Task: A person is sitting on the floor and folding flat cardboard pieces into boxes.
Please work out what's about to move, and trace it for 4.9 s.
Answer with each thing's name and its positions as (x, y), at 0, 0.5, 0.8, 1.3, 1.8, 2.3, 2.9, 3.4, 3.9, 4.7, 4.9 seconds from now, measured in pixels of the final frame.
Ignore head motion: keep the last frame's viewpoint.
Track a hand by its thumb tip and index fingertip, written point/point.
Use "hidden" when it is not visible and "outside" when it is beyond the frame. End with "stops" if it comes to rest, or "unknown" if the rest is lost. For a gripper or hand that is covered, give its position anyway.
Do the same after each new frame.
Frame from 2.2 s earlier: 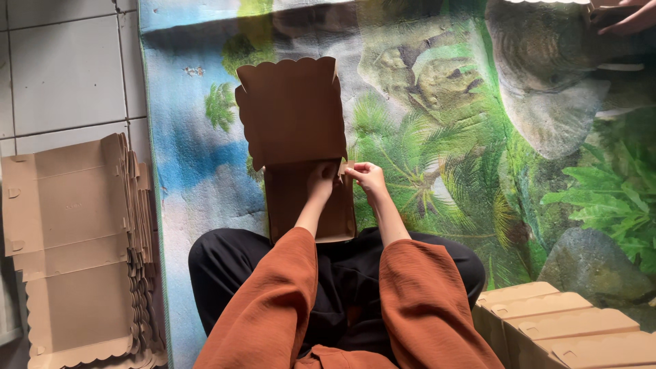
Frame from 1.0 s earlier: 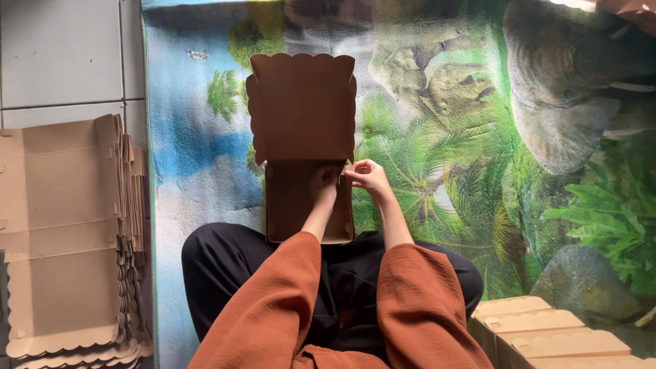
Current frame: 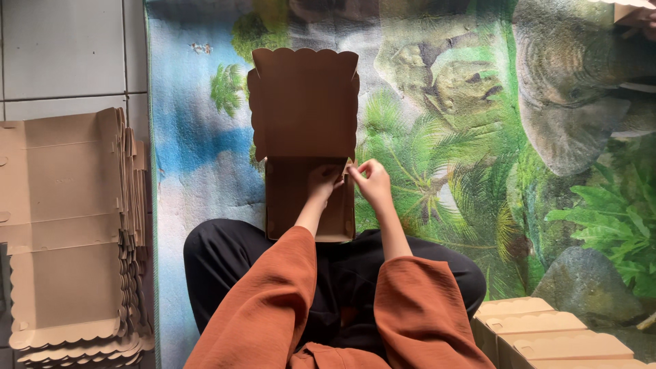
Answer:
left hand: (339, 168)/(338, 166) (344, 168)/(342, 168) (343, 167)/(340, 167) (343, 166)/(341, 168) (339, 168)/(335, 168) (336, 168)/(330, 166) (282, 194)/(261, 183) (279, 192)/(277, 190) (277, 190)/(279, 184) (280, 156)/(277, 152) (279, 161)/(276, 156)
right hand: (348, 168)/(357, 174) (348, 171)/(353, 175) (349, 169)/(354, 172) (345, 174)/(352, 175) (345, 171)/(353, 174) (343, 169)/(354, 169) (350, 171)/(356, 172) (351, 171)/(351, 171) (354, 171)/(354, 175) (309, 186)/(298, 168) (306, 184)/(286, 161)

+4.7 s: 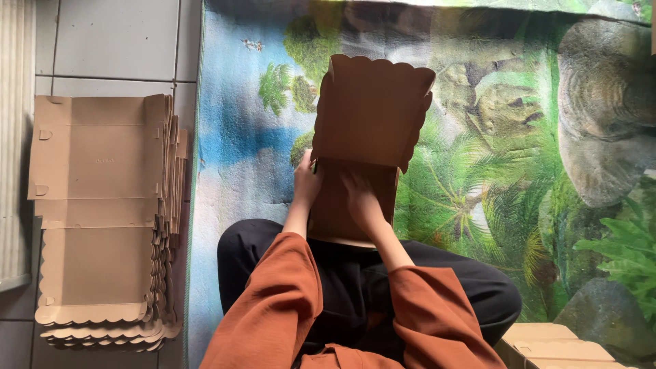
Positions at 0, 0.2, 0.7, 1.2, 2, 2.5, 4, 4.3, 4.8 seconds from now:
brown cardboard box with scalloped lid: (365, 153) (362, 154) (365, 152) (367, 177) (367, 161) (361, 202) (361, 201) (360, 185) (358, 191)
left hand: (325, 159)/(322, 155) (322, 163)/(319, 158) (328, 161)/(324, 158) (330, 159)/(323, 150) (327, 162)/(310, 154) (297, 174)/(298, 166) (328, 205)/(312, 186) (334, 211)/(316, 192) (341, 212)/(314, 204)
right hand: (352, 191)/(342, 172) (350, 189)/(333, 164) (345, 185)/(336, 167) (341, 186)/(341, 174) (412, 143)/(414, 148) (418, 184)/(417, 155) (387, 243)/(410, 207) (404, 212)/(438, 198) (394, 219)/(416, 202)

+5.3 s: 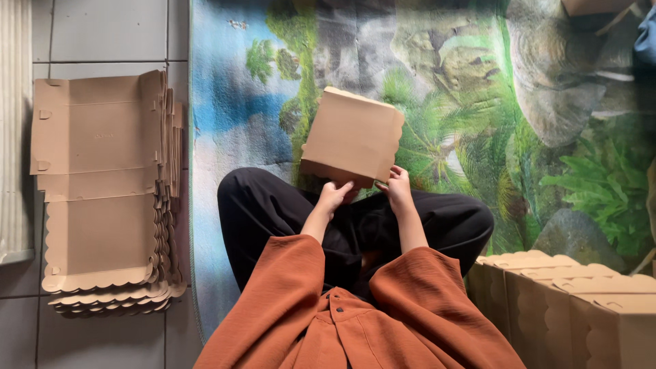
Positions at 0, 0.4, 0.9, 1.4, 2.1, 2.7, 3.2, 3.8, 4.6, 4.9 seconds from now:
brown cardboard box with scalloped lid: (352, 140) (351, 138) (350, 134) (347, 134) (346, 139) (346, 137) (346, 136) (348, 133) (350, 136) (355, 124)
left hand: (359, 181)/(352, 181) (357, 178)/(351, 177) (349, 174)/(343, 173) (357, 196)/(348, 180) (358, 192)/(347, 182) (356, 189)/(343, 178) (351, 188)/(344, 178) (348, 186)/(352, 179) (356, 184)/(357, 181) (357, 163)/(357, 160)
right hand: (385, 184)/(393, 165) (369, 186)/(375, 165) (367, 187)/(370, 174) (364, 188)/(366, 183) (362, 190)/(363, 184) (362, 189)/(363, 184) (362, 188)/(364, 183) (371, 185)/(370, 177) (368, 183)/(369, 178) (371, 164)/(378, 151)

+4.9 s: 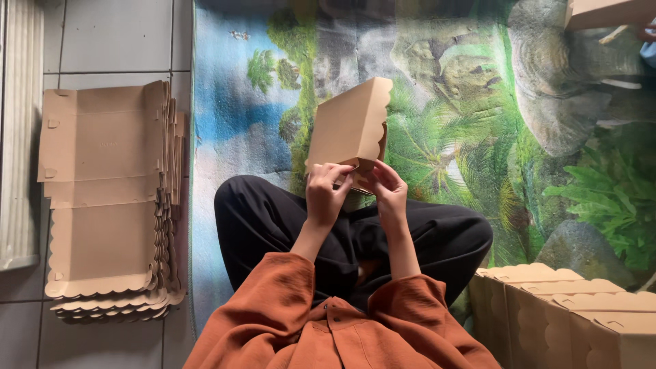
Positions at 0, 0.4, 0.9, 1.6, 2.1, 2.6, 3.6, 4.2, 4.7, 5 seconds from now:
brown cardboard box with scalloped lid: (350, 135) (353, 138) (354, 141) (356, 144) (355, 145) (353, 148) stops
left hand: (352, 174)/(351, 171) (355, 178)/(351, 176) (350, 184)/(345, 181) (347, 187)/(343, 186) (342, 189)/(338, 187) stops
right hand: (367, 174)/(374, 161) (367, 179)/(372, 170) (361, 185)/(364, 179) (355, 190)/(359, 183) (355, 191)/(354, 179) (354, 189)/(349, 180) (344, 193)/(349, 188) (345, 194)/(349, 186) (341, 199)/(346, 194) (349, 198)/(347, 190)

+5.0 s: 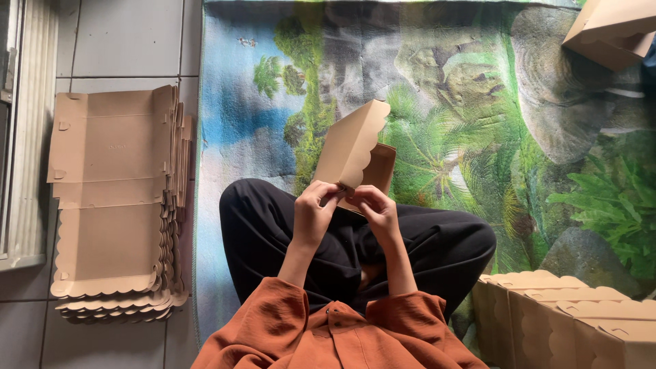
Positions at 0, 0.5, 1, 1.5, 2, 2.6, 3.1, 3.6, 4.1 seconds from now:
left hand: (344, 195)/(341, 192) (346, 191)/(338, 189) (346, 188)/(345, 187) (352, 180)/(346, 180) (366, 170)/(359, 172) (365, 163)/(361, 165) (365, 169)/(363, 170) (361, 172)/(362, 173) (357, 173)/(354, 176)
right hand: (353, 202)/(351, 194) (348, 192)/(351, 188) (350, 190)/(355, 186) (358, 186)/(361, 183) (368, 170)/(370, 169) (373, 166)/(374, 163) (371, 175)/(371, 169) (371, 176)/(374, 174) (363, 179)/(365, 173)

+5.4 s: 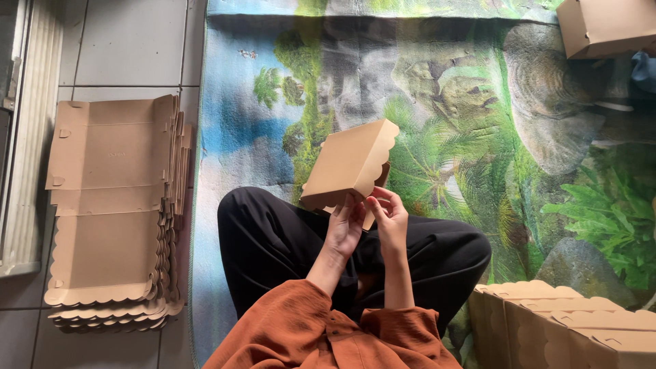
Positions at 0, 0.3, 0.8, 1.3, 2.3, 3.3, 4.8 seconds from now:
brown cardboard box with scalloped lid: (351, 168) (354, 174) (351, 173) (347, 169) (347, 165) (348, 167) (333, 172)
left hand: (352, 191)/(352, 194) (358, 198)/(359, 204) (354, 205)/(351, 209) (342, 201)/(343, 204) (339, 195)/(344, 190) (344, 192)/(343, 194) (354, 220)/(345, 207)
right hand: (366, 197)/(374, 187) (374, 198)/(380, 188) (367, 203)/(374, 189) (348, 205)/(349, 203) (349, 198)/(352, 200) (352, 204)/(353, 205) (358, 204)/(357, 196)

